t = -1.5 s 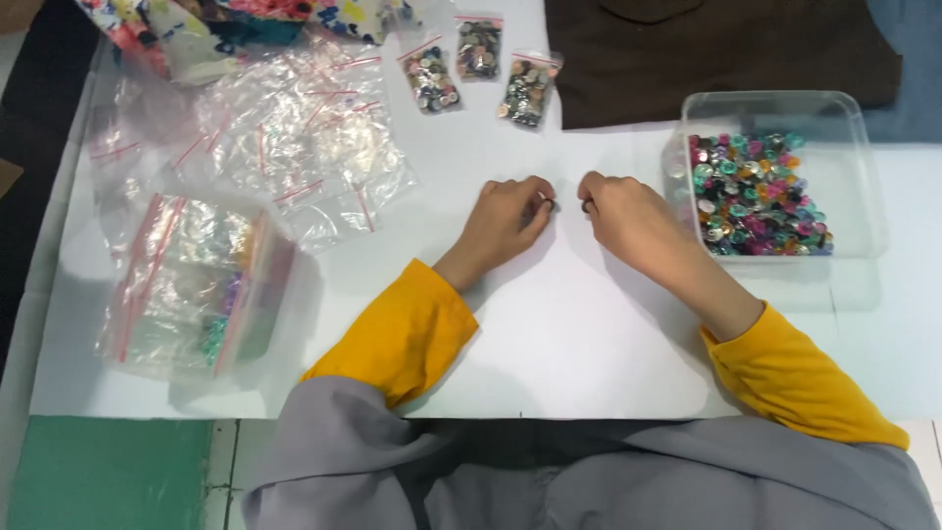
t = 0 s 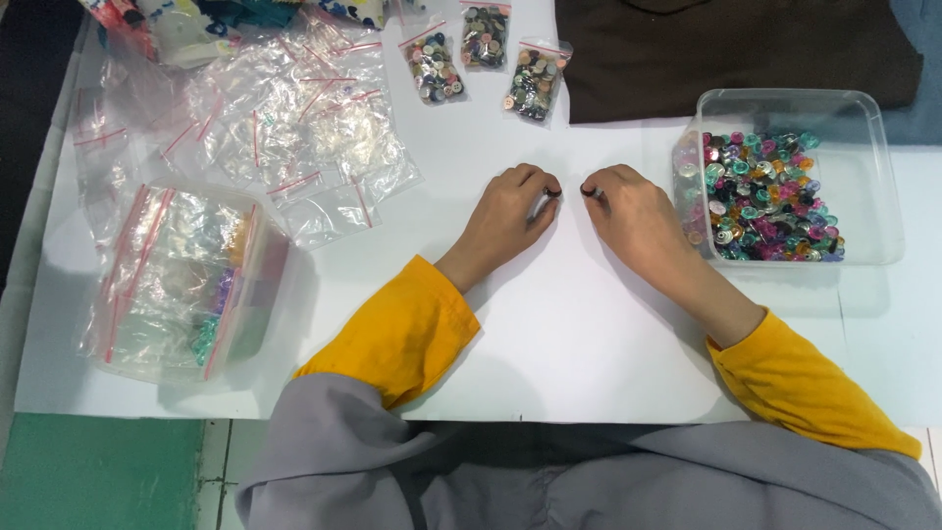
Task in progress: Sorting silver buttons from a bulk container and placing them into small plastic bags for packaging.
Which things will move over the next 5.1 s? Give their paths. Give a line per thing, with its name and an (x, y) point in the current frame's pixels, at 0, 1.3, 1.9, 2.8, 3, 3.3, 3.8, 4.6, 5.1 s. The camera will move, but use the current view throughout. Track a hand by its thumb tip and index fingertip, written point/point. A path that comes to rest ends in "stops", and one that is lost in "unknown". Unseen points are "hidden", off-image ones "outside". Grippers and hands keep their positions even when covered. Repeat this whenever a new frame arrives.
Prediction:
left hand: (552, 202)/(556, 190) (696, 199)/(705, 186) (753, 181)/(747, 173) (777, 187)/(754, 180) (788, 184)/(754, 183) (770, 183)/(780, 142) (770, 189)/(795, 163) (763, 191)/(785, 177) (764, 193)/(785, 176)
right hand: (595, 199)/(590, 187) (755, 209)/(746, 174) (800, 178)/(771, 156) (807, 156)/(786, 160) (797, 166)/(783, 175) (800, 164)/(789, 185) (845, 140)/(821, 165) (791, 158)/(771, 176) (821, 149)/(802, 167)

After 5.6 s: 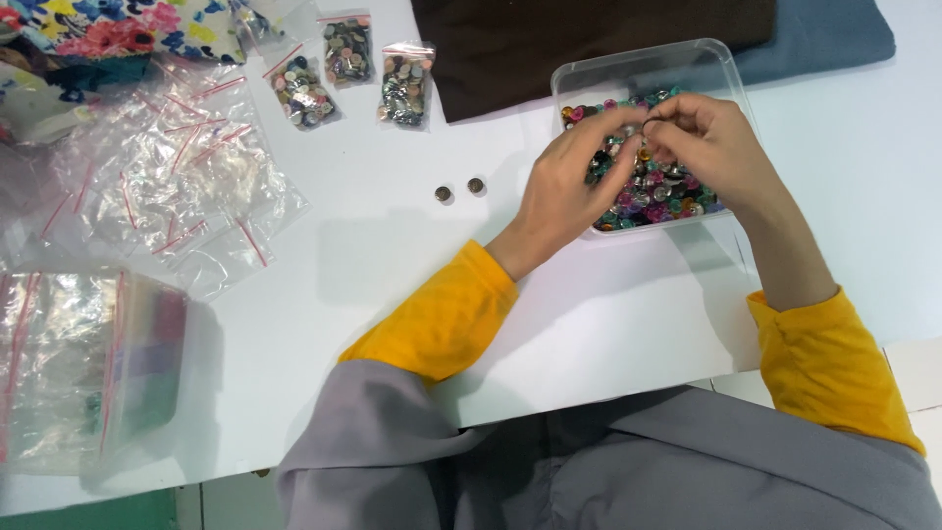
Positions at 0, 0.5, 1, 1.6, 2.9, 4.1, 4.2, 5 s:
dark metal button: hidden (410, 190) (393, 209) (386, 209) (378, 212) (385, 206) stops
dark metal button: (651, 125) (529, 165) (423, 200) (411, 200) stops
left hand: (632, 142)/(639, 116) (412, 198)/(413, 186) (404, 218)/(398, 204) (395, 223)/(392, 203) (392, 226)/(386, 202) (580, 199)/(597, 169) (579, 194)/(593, 172) (589, 180)/(598, 172)
right hand: (649, 128)/(639, 130) (476, 195)/(473, 194) (434, 198)/(428, 189) (420, 193)/(412, 182) (418, 189)/(414, 185) (606, 208)/(603, 179) (614, 197)/(608, 173) (640, 162)/(630, 130)

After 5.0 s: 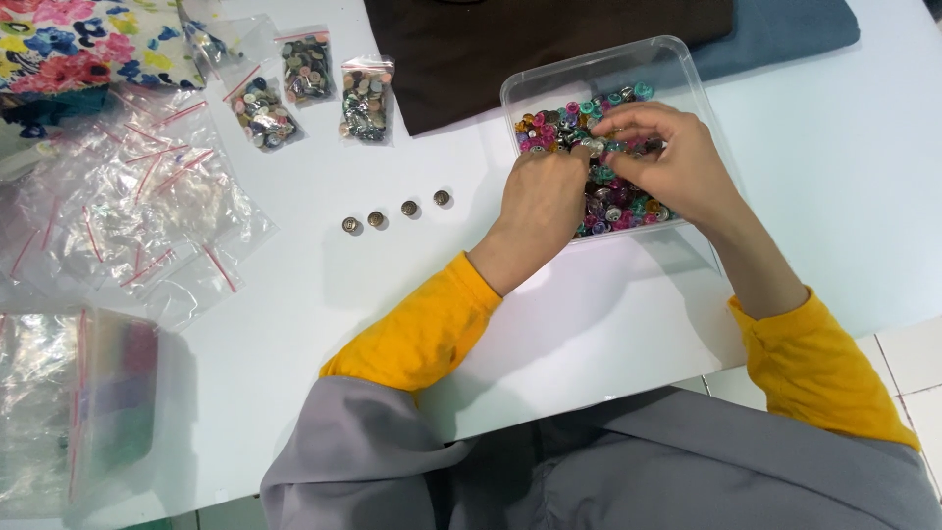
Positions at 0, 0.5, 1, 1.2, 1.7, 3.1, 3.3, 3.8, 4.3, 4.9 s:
dark metal button: hidden hidden hidden hidden hidden hidden hidden hidden (488, 179) (422, 225)
dark metal button: hidden hidden hidden hidden hidden hidden hidden (630, 122) (553, 124) (464, 213)
left hand: (562, 182)/(570, 174) (559, 186)/(576, 156) (564, 181)/(576, 187) (565, 182)/(576, 186) (565, 179)/(578, 174) (601, 154)/(582, 163) (605, 154)/(583, 163) (594, 156)/(607, 137) (493, 187)/(482, 185) (423, 232)/(423, 221)
right hand: (608, 162)/(595, 131) (602, 187)/(596, 171) (614, 159)/(597, 145) (611, 153)/(601, 133) (615, 157)/(604, 130) (618, 141)/(611, 132) (618, 141)/(610, 132) (610, 134)/(600, 132) (540, 136)/(563, 105) (463, 224)/(459, 209)

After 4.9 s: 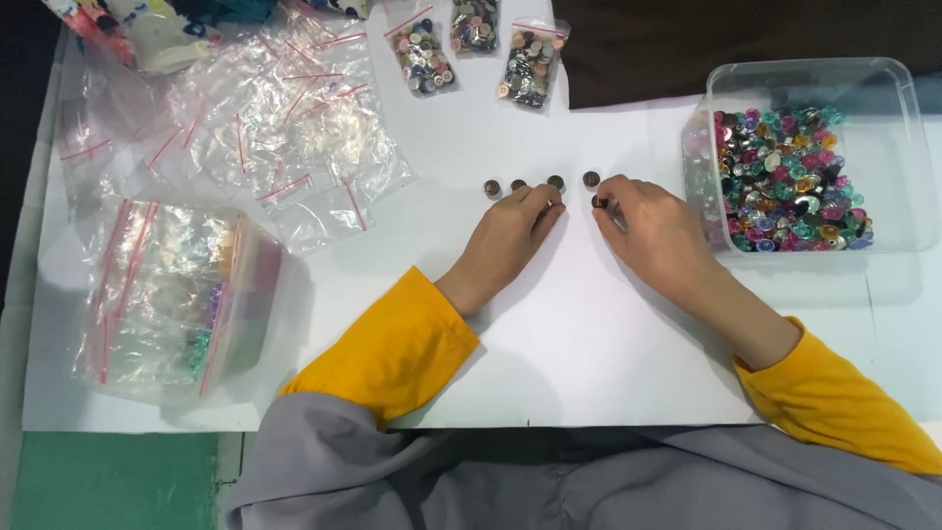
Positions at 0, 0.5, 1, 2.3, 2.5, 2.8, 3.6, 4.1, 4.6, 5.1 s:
dark metal button: (556, 205) (555, 200) (550, 204) (574, 196) stops
left hand: (555, 211)/(557, 200) (558, 208)/(552, 193) (558, 208)/(552, 194) (699, 202)/(713, 187) (700, 189)/(716, 186) (714, 184)/(728, 181) (721, 184)/(745, 169) (726, 185)/(735, 178) (749, 176)/(743, 171) (750, 162)/(771, 139)
right hand: (602, 212)/(603, 196) (599, 207)/(598, 197) (598, 206)/(598, 196) (739, 236)/(758, 187) (754, 217)/(757, 190) (776, 195)/(765, 179) (752, 209)/(753, 195) (780, 194)/(770, 181) (802, 184)/(798, 170) (773, 201)/(760, 178)

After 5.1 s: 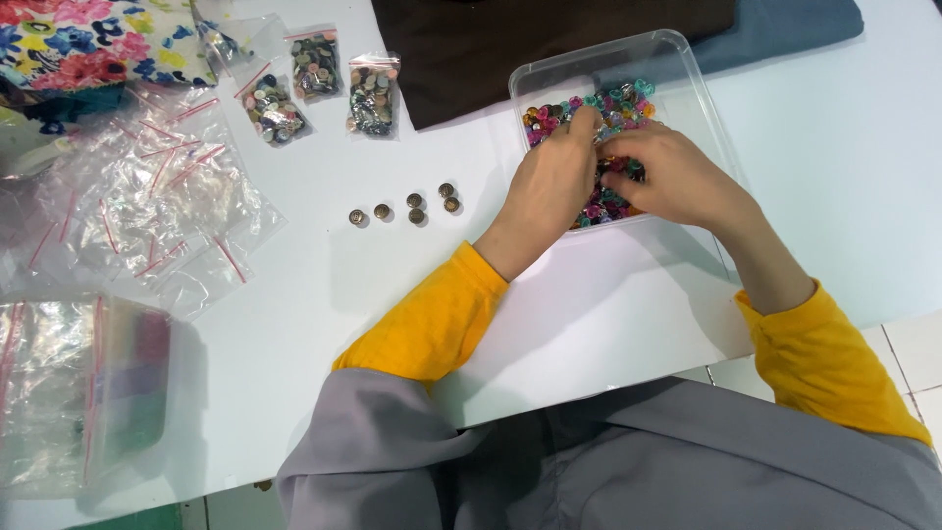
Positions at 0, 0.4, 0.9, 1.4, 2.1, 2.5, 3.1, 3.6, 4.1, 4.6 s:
shiny silver button: hidden hidden hidden hidden hidden (580, 106) (515, 172) (452, 214) (452, 217) (416, 225)
left hand: (581, 149)/(590, 126) (587, 161)/(596, 134) (587, 162)/(597, 131) (591, 148)/(592, 131) (591, 151)/(594, 136) (583, 117)/(574, 86) (523, 178)/(516, 159) (458, 220)/(451, 206) (458, 225)/(451, 209) (422, 235)/(415, 217)
right hand: (605, 181)/(591, 163) (620, 180)/(614, 175) (624, 154)/(611, 131) (631, 142)/(606, 130) (603, 170)/(611, 165) (604, 159)/(596, 137) (596, 180)/(579, 162) (600, 148)/(579, 149) (570, 192)/(564, 191) (579, 196)/(575, 184)

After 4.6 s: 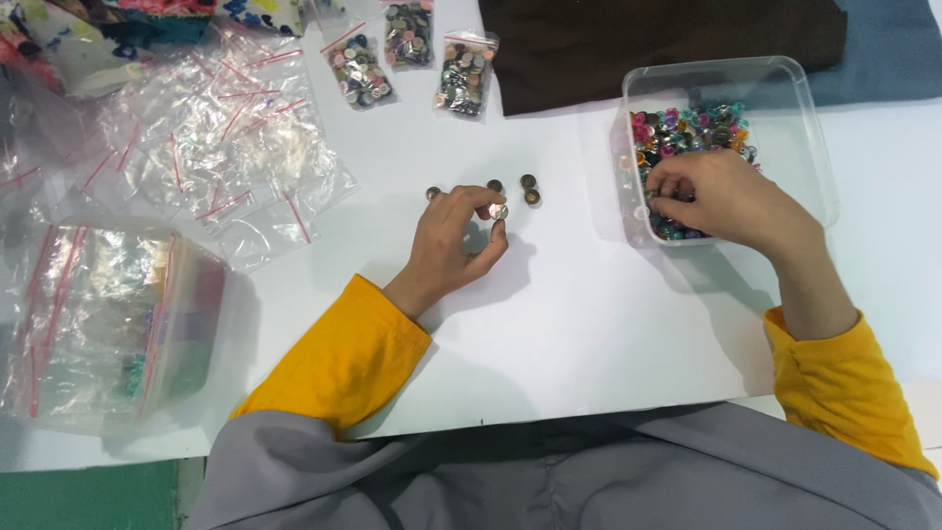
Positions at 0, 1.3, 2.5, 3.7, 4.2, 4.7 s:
shiny silver button: (497, 211) (435, 227) (650, 206) hidden hidden hidden
left hand: (500, 221)/(500, 202) (438, 236)/(436, 224) (642, 215)/(656, 194) (701, 159)/(712, 140) (668, 153)/(688, 138) (664, 169)/(676, 157)
right hand: (656, 207)/(652, 194) (476, 229)/(471, 209) (680, 190)/(665, 150) (700, 154)/(696, 149) (642, 223)/(656, 214) (662, 202)/(667, 201)

